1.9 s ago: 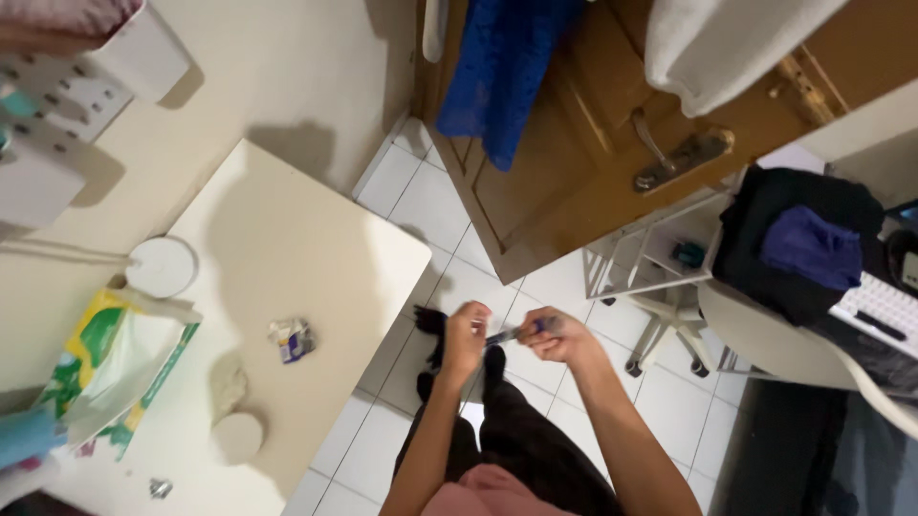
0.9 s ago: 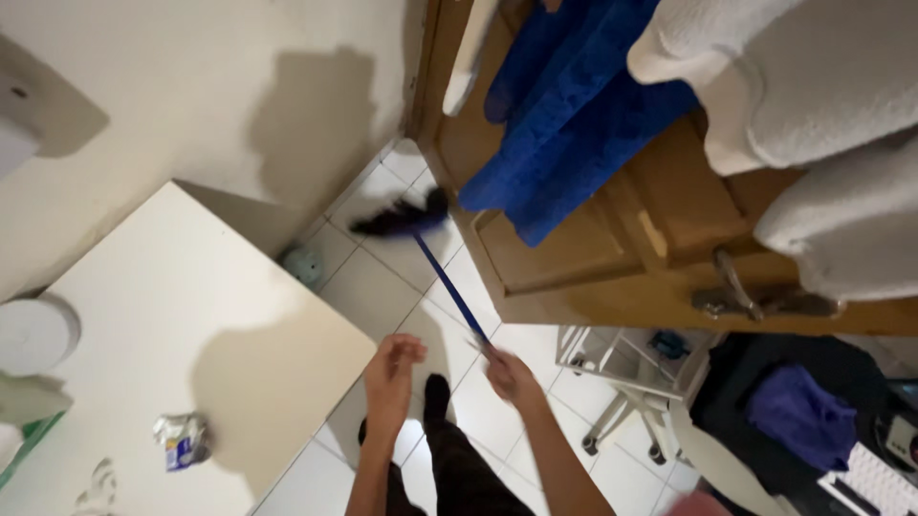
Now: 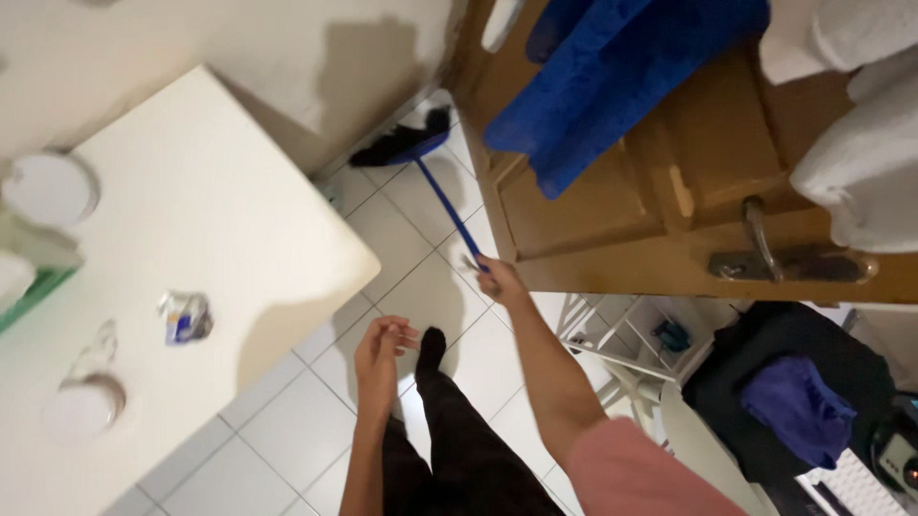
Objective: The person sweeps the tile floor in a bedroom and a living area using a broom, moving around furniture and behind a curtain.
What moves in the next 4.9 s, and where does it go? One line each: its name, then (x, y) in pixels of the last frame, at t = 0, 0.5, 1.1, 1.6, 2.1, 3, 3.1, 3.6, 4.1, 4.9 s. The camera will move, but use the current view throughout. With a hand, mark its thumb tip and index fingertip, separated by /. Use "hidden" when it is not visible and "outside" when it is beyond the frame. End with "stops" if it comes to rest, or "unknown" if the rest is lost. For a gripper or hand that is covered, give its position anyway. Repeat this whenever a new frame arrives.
blue broom with black bristles: (439, 193) (486, 405) (394, 380) (478, 475) outside (550, 494) (539, 473) (523, 499) (550, 489) outside
brown wooden door: (653, 172) (653, 172) (653, 172) (653, 172) (653, 172) (653, 172) (653, 172) (641, 197) (616, 209) (503, 200)
left hand: (392, 329)/(405, 325) (293, 450)/(322, 429) outside/(320, 505) outside/(315, 509) outside (531, 502)/(539, 479) (565, 511)/(569, 481) (582, 490)/(565, 499) (577, 481)/(560, 505) (475, 508)/(467, 508)
right hand: (481, 260)/(484, 268) (537, 467)/(544, 482) (447, 417)/(449, 423) outside outside outside (589, 503)/(586, 506) (756, 309)/(804, 292) (682, 350)/(750, 330) (490, 451)/(573, 417)

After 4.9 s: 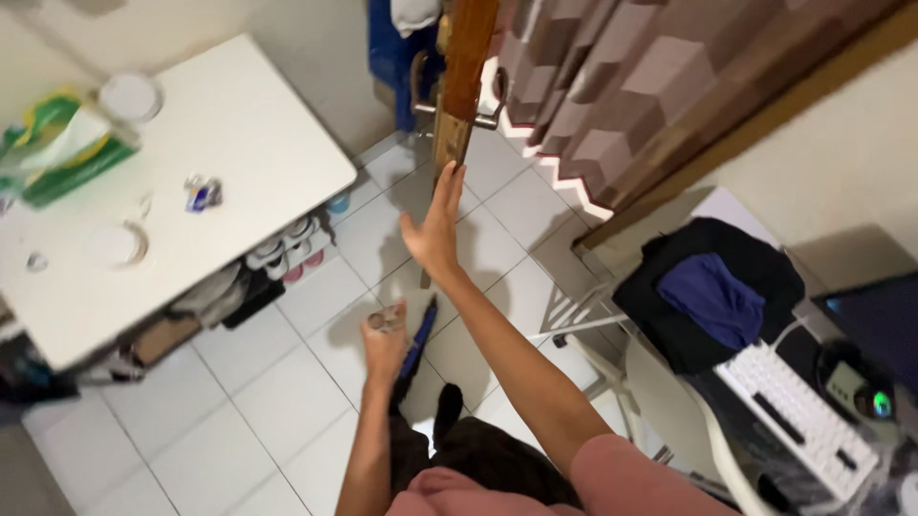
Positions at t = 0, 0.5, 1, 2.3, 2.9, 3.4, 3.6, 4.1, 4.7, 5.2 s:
blue broom with black bristles: (406, 341) (289, 426) outside (397, 420) outside outside outside outside outside outside
brown wooden door: (452, 115) (414, 284) stops
left hand: (402, 301)/(399, 313) (351, 391)/(341, 375) outside outside outside outside outside outside outside outside
right hand: (403, 213)/(455, 164) (332, 372)/(339, 432) outside (484, 433)/(461, 436) outside outside outside outside outside outside

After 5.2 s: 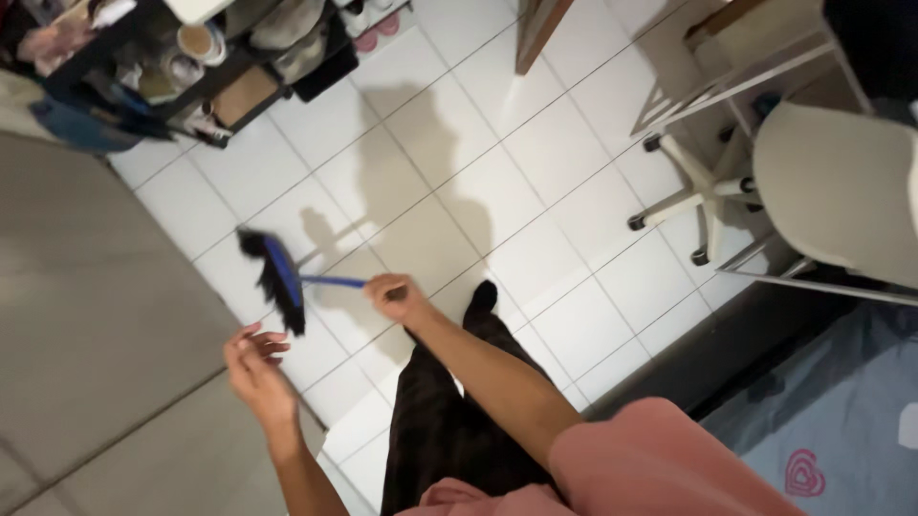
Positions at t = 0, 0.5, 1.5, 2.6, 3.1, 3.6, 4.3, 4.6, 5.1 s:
blue broom with black bristles: (327, 281) (563, 152) (566, 236) (595, 132) (675, 3) outside outside outside outside
brown wooden door: (539, 29) (539, 29) (539, 29) (539, 29) (539, 29) (539, 29) outside outside outside
left hand: (240, 340)/(258, 327) (413, 187)/(427, 184) (569, 127)/(567, 143) outside/(568, 21) outside outside outside outside outside
right hand: (385, 276)/(395, 277) (658, 194)/(656, 190) (527, 361)/(528, 371) (575, 166)/(562, 177) (659, 36)/(653, 45) (693, 18)/(681, 35) outside outside outside

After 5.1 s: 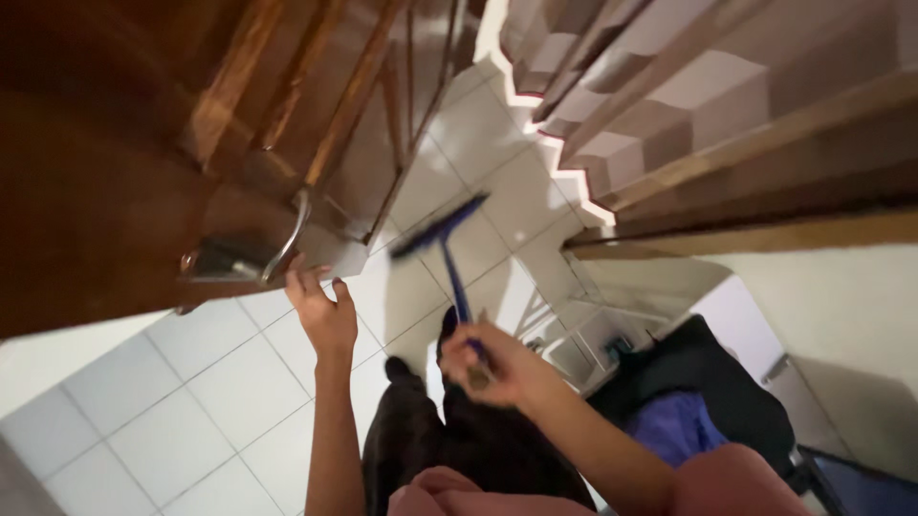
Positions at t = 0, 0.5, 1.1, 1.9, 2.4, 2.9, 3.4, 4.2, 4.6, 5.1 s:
blue broom with black bristles: (455, 281) (344, 403) (483, 207) (432, 299) (472, 212) (540, 100) (551, 220) (494, 188) (543, 235) (521, 261)
brown wooden door: (229, 136) (186, 145) (192, 139) (206, 119) (257, 65) outside stops
left hand: (338, 284)/(328, 268) (302, 298)/(297, 287) (326, 284)/(321, 278) (338, 263)/(326, 259) (393, 210)/(366, 217) (544, 73)/(534, 69) (697, 110)/(691, 112) (675, 129)/(671, 132) stops
right hand: (454, 337)/(474, 347) (364, 406)/(363, 414) (519, 206)/(524, 211) (457, 301)/(432, 304) (557, 147)/(550, 153) (570, 108)/(568, 113) (623, 262)/(615, 274) (479, 189)/(477, 192) (565, 297)/(547, 310) (527, 211)/(525, 218)

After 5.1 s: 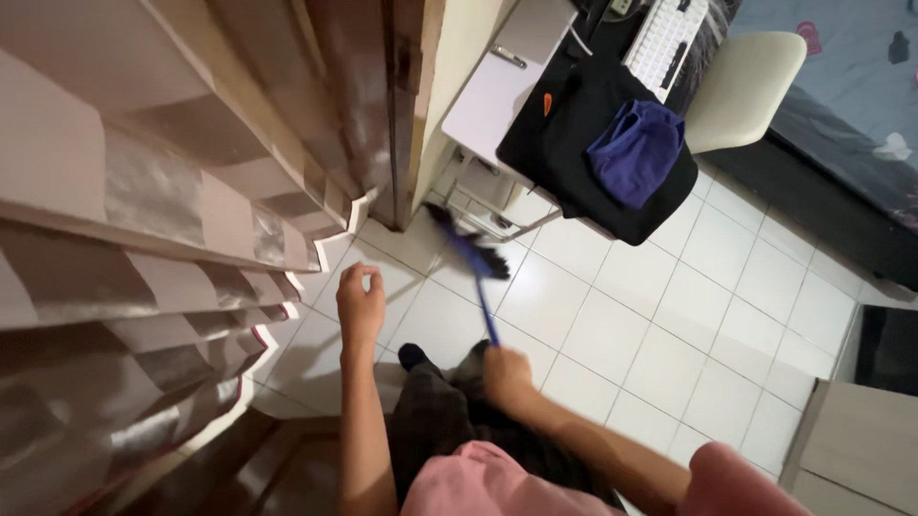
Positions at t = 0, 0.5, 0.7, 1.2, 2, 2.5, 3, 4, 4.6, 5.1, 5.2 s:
blue broom with black bristles: (483, 304) (351, 314) (407, 299) (515, 241) (612, 254) stops
white swivel chair: (743, 89) (743, 89) (743, 89) (743, 89) (743, 89) (743, 89) (726, 96) (761, 173) (829, 226) (873, 295) (880, 307)
left hand: (374, 272)/(373, 271) (430, 295)/(433, 276) (512, 306)/(512, 276) (590, 207)/(586, 192) (755, 184)/(753, 184) (796, 137)/(793, 116) (769, 136)/(767, 96) (913, 240)/(913, 197) outside outside outside
right hand: (494, 361)/(497, 358) (459, 330)/(466, 338) (526, 293)/(537, 304) (604, 189)/(604, 193) (743, 187)/(731, 186) (779, 130)/(770, 133) (771, 98)/(760, 102) outside/(912, 205) outside outside outside

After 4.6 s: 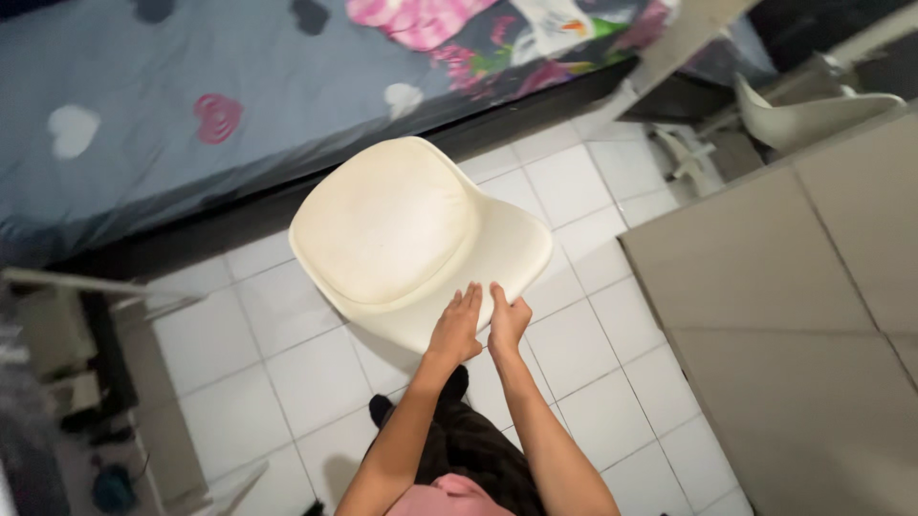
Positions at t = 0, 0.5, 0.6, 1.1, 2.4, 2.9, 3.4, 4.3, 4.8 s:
blue broom with black bristles: outside outside outside outside outside outside (284, 408) (255, 318) (191, 362)
white swivel chair: (416, 241) (523, 231) (538, 234) (552, 209) stops
left hand: (470, 339)/(476, 286) (512, 313)/(517, 288) (507, 312)/(513, 282) (379, 356)/(359, 330) outside outside (296, 389)/(291, 395) (186, 378)/(181, 373) (171, 399)/(167, 390)
right hand: (496, 284)/(496, 302) (565, 296)/(561, 295) (561, 297)/(555, 296) (397, 319)/(386, 332) outside outside (288, 397)/(304, 381) (298, 300)/(301, 291) (210, 350)/(207, 340)

